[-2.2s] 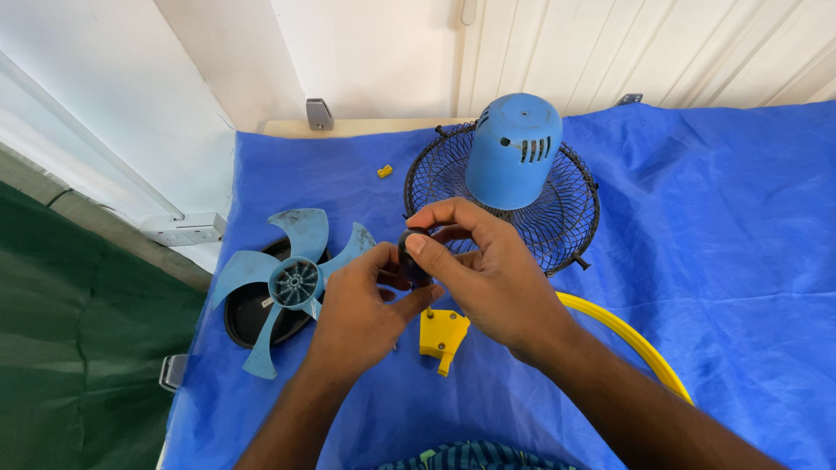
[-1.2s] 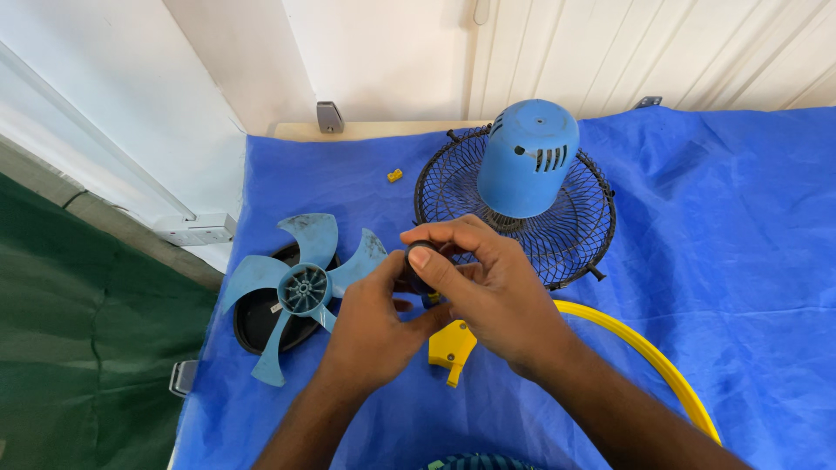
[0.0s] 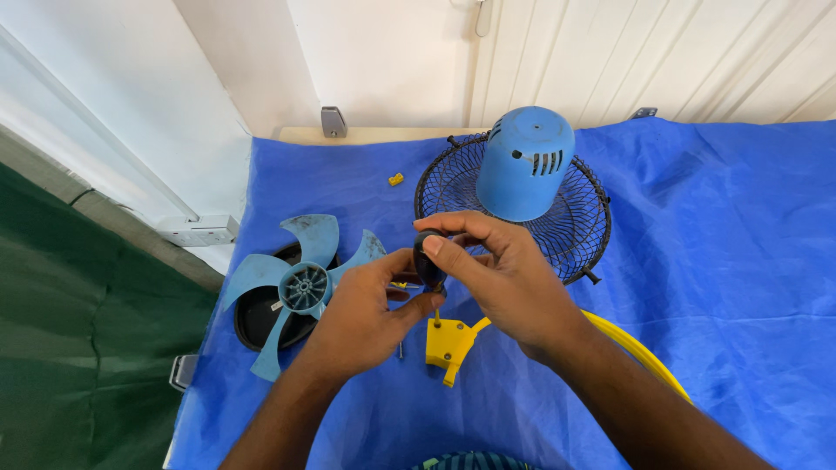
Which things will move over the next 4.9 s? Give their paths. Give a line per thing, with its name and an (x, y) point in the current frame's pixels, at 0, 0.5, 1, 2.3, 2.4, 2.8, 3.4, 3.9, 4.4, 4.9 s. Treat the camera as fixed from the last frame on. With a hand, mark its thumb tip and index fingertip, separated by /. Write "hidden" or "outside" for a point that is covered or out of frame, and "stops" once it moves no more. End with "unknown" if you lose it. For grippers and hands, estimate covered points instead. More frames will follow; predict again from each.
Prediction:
left hand: (441, 299)/(439, 275) (433, 296)/(426, 273) (436, 300)/(435, 273) (455, 300)/(426, 283) (450, 301)/(438, 266) (444, 296)/(429, 280) (454, 296)/(437, 260) (454, 293)/(438, 263) (457, 299)/(451, 257) (455, 299)/(437, 269)
right hand: (433, 250)/(416, 232) (430, 248)/(422, 235) (439, 243)/(419, 225) (444, 246)/(428, 232) (451, 241)/(430, 226) (457, 228)/(440, 216) (441, 255)/(423, 229) (442, 252)/(434, 227) (438, 253)/(415, 235) (434, 258)/(425, 235)

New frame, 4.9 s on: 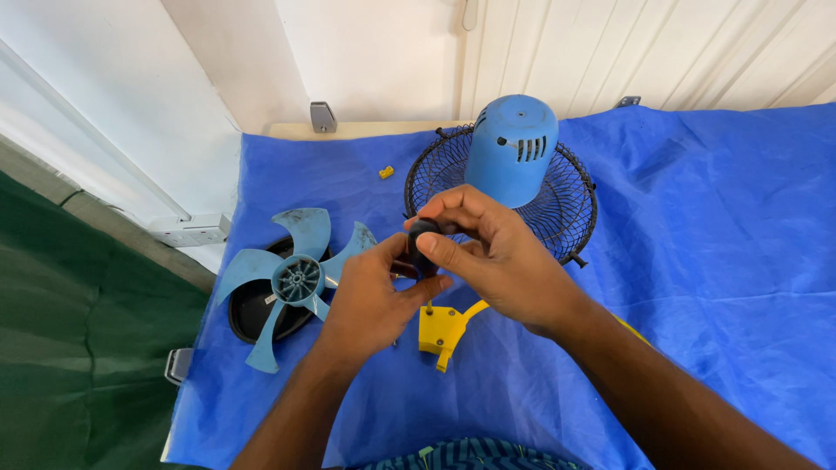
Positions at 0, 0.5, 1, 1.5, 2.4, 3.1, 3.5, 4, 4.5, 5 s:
left hand: (449, 283)/(431, 255) (441, 280)/(439, 246) (445, 277)/(427, 251) (449, 276)/(425, 249) (437, 281)/(421, 259) (439, 284)/(438, 254) (446, 285)/(432, 267) (443, 283)/(435, 265) (437, 288)/(437, 264) (442, 286)/(417, 281)
right hand: (427, 240)/(418, 219) (436, 233)/(414, 213) (442, 224)/(428, 216) (428, 242)/(422, 216) (432, 229)/(423, 212) (439, 223)/(412, 217) (432, 226)/(425, 223) (432, 228)/(412, 222) (435, 230)/(426, 224) (419, 245)/(409, 224)

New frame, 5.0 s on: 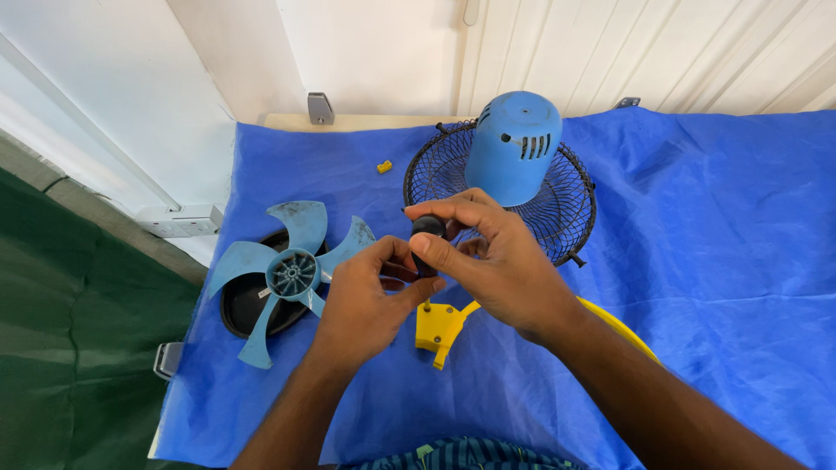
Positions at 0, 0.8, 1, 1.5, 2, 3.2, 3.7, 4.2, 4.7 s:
left hand: (441, 284)/(415, 278) (441, 282)/(439, 249) (431, 284)/(432, 257) (445, 285)/(423, 261) (431, 291)/(436, 266) (444, 297)/(425, 272) (433, 296)/(431, 278) (436, 292)/(438, 266) (447, 304)/(436, 267)
right hand: (420, 242)/(409, 220) (428, 239)/(413, 219) (434, 234)/(407, 218) (430, 229)/(423, 218) (451, 224)/(423, 219) (434, 242)/(418, 228) (442, 227)/(423, 223) (436, 234)/(412, 221) (432, 241)/(411, 234)

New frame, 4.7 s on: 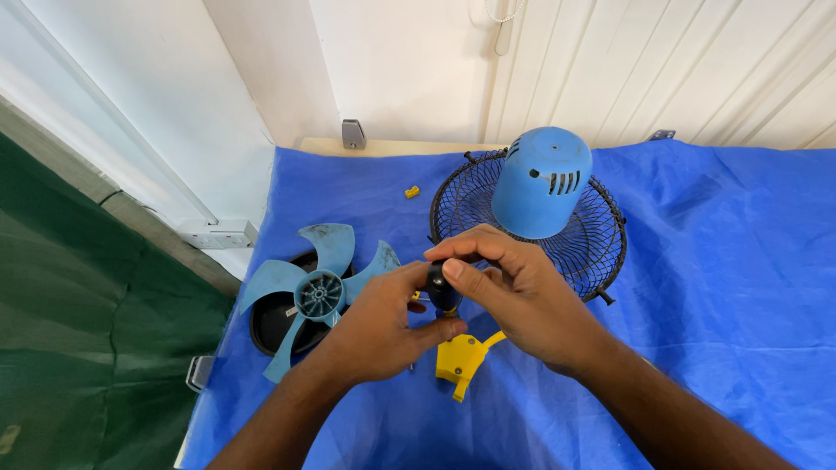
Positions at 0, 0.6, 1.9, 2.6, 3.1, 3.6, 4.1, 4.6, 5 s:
black-handled screwdriver: (444, 295) (442, 288) (446, 277) (447, 273) (444, 276) (446, 275) (443, 275) (443, 278) (437, 281)
left hand: (464, 331)/(454, 293) (456, 326)/(450, 287) (444, 311)/(451, 290) (449, 304)/(456, 280) (458, 306)/(445, 281) (448, 308)/(453, 272) (454, 306)/(450, 279) (451, 310)/(456, 286) (455, 308)/(448, 275)
right hand: (451, 269)/(431, 261) (454, 266)/(438, 252) (458, 254)/(447, 237) (461, 252)/(448, 224) (450, 255)/(439, 239) (461, 250)/(443, 223) (444, 259)/(440, 242) (445, 264)/(428, 244) (432, 273)/(432, 246)

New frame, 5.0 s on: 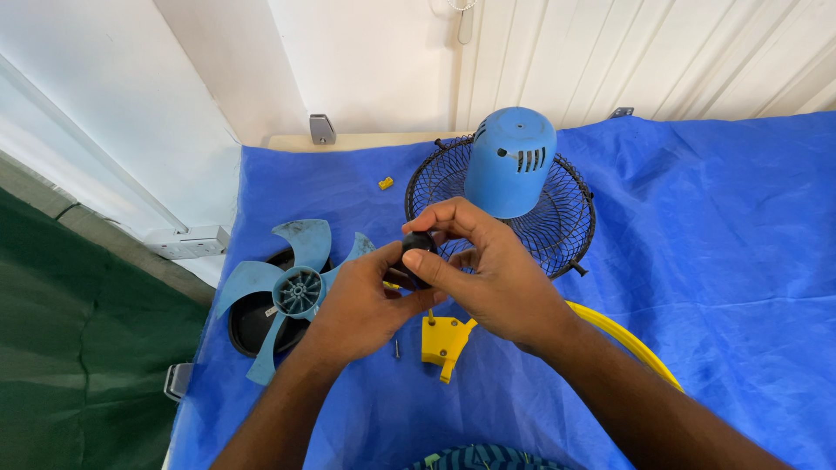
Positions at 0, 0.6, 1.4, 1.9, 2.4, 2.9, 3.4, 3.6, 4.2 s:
right hand: (414, 260)/(413, 233) (429, 245)/(410, 221) (431, 241)/(410, 222) (424, 250)/(420, 230) (438, 247)/(415, 227) (440, 240)/(420, 224) (432, 241)/(426, 224) (439, 238)/(427, 219) (435, 242)/(425, 226)

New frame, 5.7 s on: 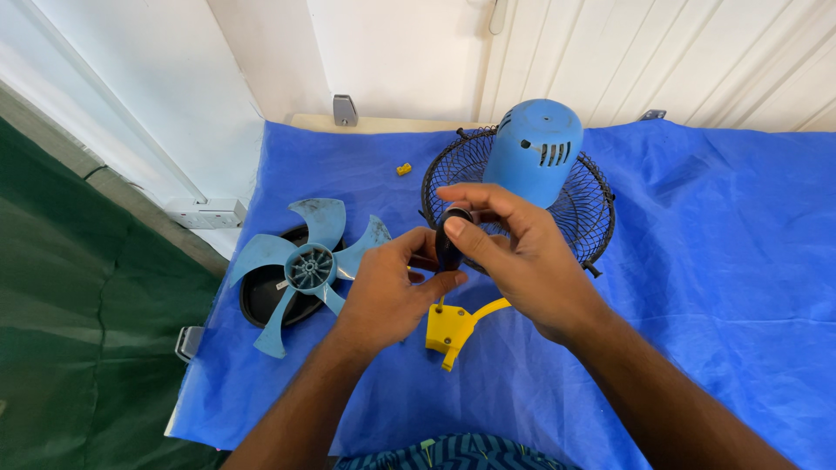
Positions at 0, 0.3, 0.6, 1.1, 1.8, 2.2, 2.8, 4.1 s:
left hand: (463, 279)/(446, 264) (470, 279)/(443, 262) (453, 279)/(452, 257) (462, 281)/(439, 259) (470, 281)/(444, 258) (454, 281)/(454, 255) (467, 285)/(446, 251) (457, 281)/(458, 248)

